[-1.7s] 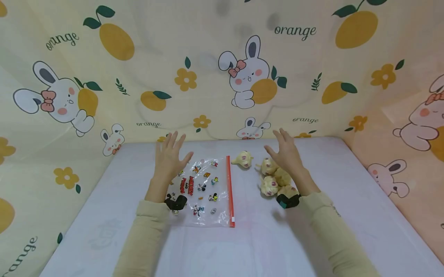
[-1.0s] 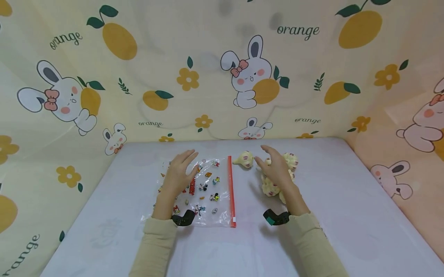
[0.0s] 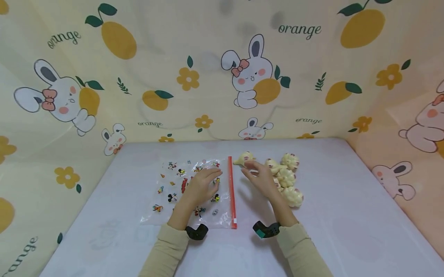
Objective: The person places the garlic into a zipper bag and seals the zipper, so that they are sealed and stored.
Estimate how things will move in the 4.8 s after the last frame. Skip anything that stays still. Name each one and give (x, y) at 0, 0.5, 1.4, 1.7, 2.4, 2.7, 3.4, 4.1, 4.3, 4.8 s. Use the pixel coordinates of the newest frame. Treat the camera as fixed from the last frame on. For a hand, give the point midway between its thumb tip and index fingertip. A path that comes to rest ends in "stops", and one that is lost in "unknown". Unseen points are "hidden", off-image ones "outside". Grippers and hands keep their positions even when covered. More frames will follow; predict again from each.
left hand: (224, 177) (234, 190) (240, 203) (238, 204) (235, 195) (233, 193) (234, 191) (236, 187) (232, 184) (219, 178)
right hand: (246, 167) (244, 170) (244, 173) (243, 175) (242, 178) (239, 181) (237, 183) stops

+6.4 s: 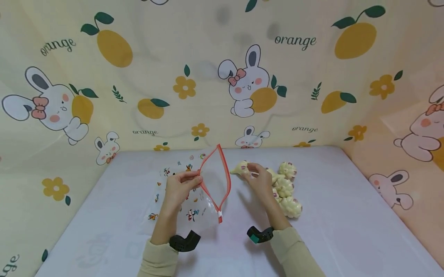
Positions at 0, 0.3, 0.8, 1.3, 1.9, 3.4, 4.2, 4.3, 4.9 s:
garlic bulb: (243, 168) (243, 168) (244, 169) (243, 169) (244, 167) (250, 169) (241, 174) (238, 175) (227, 180)
right hand: (248, 170) (249, 165) (249, 163) (249, 165) (248, 164) (257, 166) (246, 171) (244, 172) (233, 178)

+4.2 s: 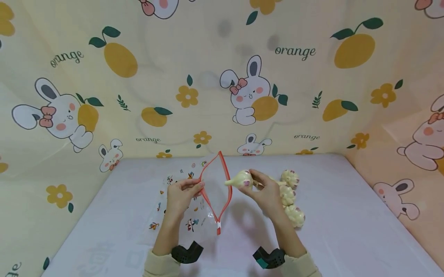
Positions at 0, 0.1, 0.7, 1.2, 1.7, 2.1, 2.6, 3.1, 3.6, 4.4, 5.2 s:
garlic bulb: (242, 181) (240, 182) (229, 187) (228, 187) (199, 193) (199, 195) (198, 195) (198, 196) stops
right hand: (248, 178) (245, 179) (235, 185) (233, 185) (237, 187) (252, 189) (279, 191) (290, 195) (294, 199) (296, 208) (296, 213)

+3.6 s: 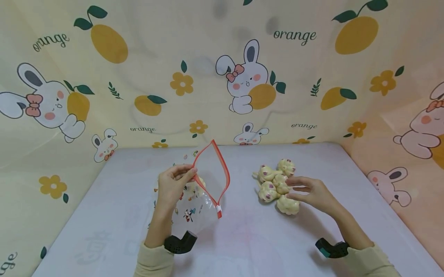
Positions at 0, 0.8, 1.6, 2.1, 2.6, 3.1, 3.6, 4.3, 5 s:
garlic bulb: (288, 205) (288, 205) (288, 205) (288, 205) (288, 204) (290, 203) (290, 199) (284, 193) (271, 187)
right hand: (290, 189) (292, 197) (291, 203) (291, 203) (292, 202) (294, 201) (294, 198) (289, 192) (277, 185)

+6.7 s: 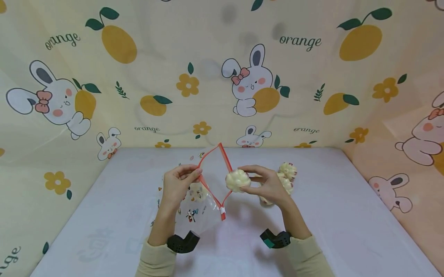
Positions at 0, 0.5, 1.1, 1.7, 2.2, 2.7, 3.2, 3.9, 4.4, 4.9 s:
garlic bulb: (237, 181) (233, 180) (230, 181) (209, 189) hidden hidden hidden hidden hidden hidden
right hand: (244, 179) (240, 179) (236, 180) (236, 182) (249, 182) (268, 179) (282, 174) (290, 175) (290, 178) (289, 181)

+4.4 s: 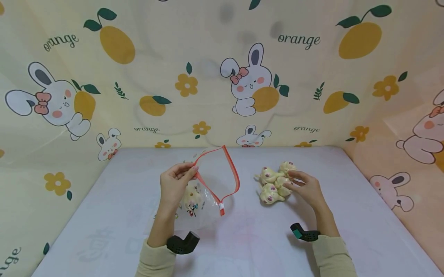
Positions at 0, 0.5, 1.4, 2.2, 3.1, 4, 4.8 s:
garlic bulb: (283, 186) (283, 186) (283, 186) (285, 183) (274, 177) (256, 173) (247, 174)
right hand: (290, 178) (289, 180) (289, 182) (293, 178) (280, 172) (263, 168) (255, 171)

